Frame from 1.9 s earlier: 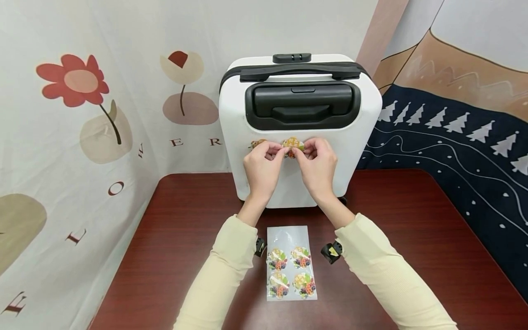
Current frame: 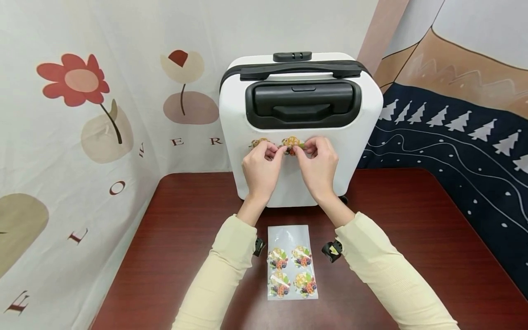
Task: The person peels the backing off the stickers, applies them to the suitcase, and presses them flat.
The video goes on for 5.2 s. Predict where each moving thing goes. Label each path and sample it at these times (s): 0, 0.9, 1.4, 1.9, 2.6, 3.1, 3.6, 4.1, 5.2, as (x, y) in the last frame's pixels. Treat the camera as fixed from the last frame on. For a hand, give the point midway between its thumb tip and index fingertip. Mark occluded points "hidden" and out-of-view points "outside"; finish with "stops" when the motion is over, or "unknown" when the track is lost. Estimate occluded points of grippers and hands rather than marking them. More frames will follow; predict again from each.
left hand: (274, 149) (274, 153) (277, 156) (277, 157) stops
right hand: (293, 146) (304, 148) (294, 148) (285, 148) (289, 157) (291, 148) (292, 147) (296, 150) (297, 150)

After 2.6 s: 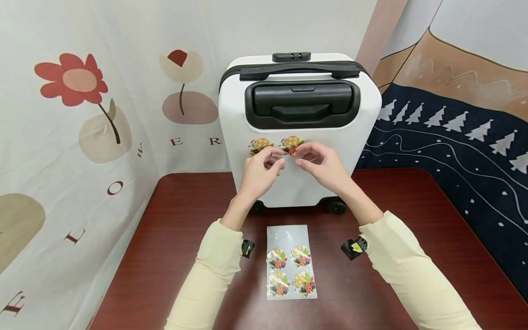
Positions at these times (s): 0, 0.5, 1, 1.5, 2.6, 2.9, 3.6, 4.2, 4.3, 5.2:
left hand: (277, 157) (277, 157) (277, 157) (277, 157) (278, 161) (279, 160) (279, 162) (278, 162) (278, 162) (273, 170)
right hand: (289, 157) (290, 148) (291, 147) (295, 150) (296, 150) (296, 147) (296, 143) (299, 147) (299, 144) (303, 153)

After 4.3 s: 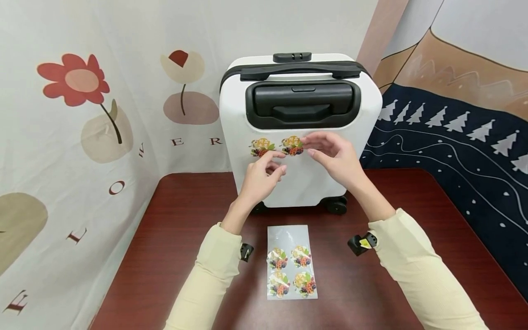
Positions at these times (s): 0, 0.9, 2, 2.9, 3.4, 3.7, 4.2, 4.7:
left hand: (278, 162) (273, 171) (260, 213) (257, 241) stops
right hand: (300, 144) (303, 153) (304, 215) (306, 243) (307, 245) (307, 243) stops

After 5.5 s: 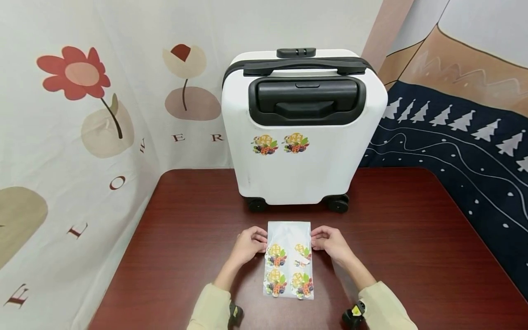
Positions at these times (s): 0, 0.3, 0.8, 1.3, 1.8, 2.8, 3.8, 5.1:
fruit sticker: (276, 255) (276, 254) (277, 250) (276, 246) (277, 244) (280, 242) (281, 244) (282, 246)
glossy sticker backing sheet: (289, 258) (289, 257) (290, 252) (290, 251) (290, 247) stops
left hand: (259, 241) (260, 239) (258, 232) (258, 231) (262, 229) (266, 228) stops
right hand: (304, 239) (305, 237) (306, 232) (306, 228) (308, 225) (291, 230) (283, 239) (285, 245)

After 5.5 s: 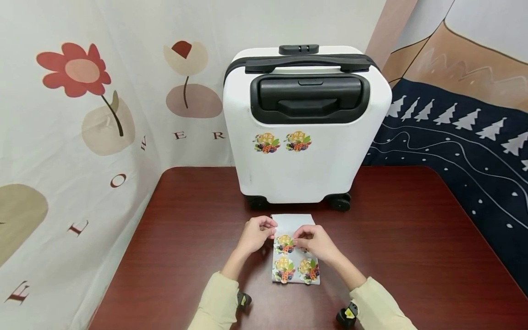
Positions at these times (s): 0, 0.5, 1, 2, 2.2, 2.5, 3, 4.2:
fruit sticker: (285, 244) (286, 241) (288, 239) (290, 233) (291, 230) (292, 228) (294, 223) (310, 185)
left hand: (269, 229) (268, 230) (265, 231) (272, 229) (273, 230) (273, 229) (276, 224) (291, 186)
right hand: (287, 243) (290, 241) (292, 240) (293, 232) (294, 230) (294, 227) (296, 221) (314, 182)

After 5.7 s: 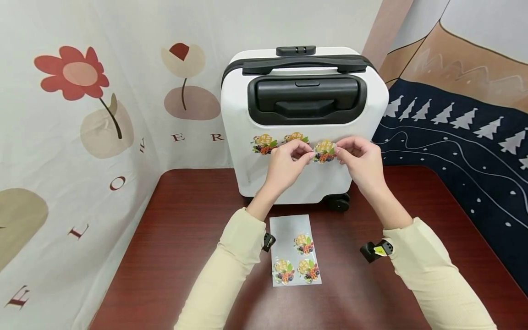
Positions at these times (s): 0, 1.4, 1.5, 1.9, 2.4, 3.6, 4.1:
fruit sticker: (325, 151) (329, 143) stops
left hand: (307, 153) (311, 140) (311, 140) (311, 140) (311, 139) (305, 144) (309, 148)
right hand: (328, 147) (329, 140) (330, 139) (330, 138) (330, 138) (336, 139) (340, 141)

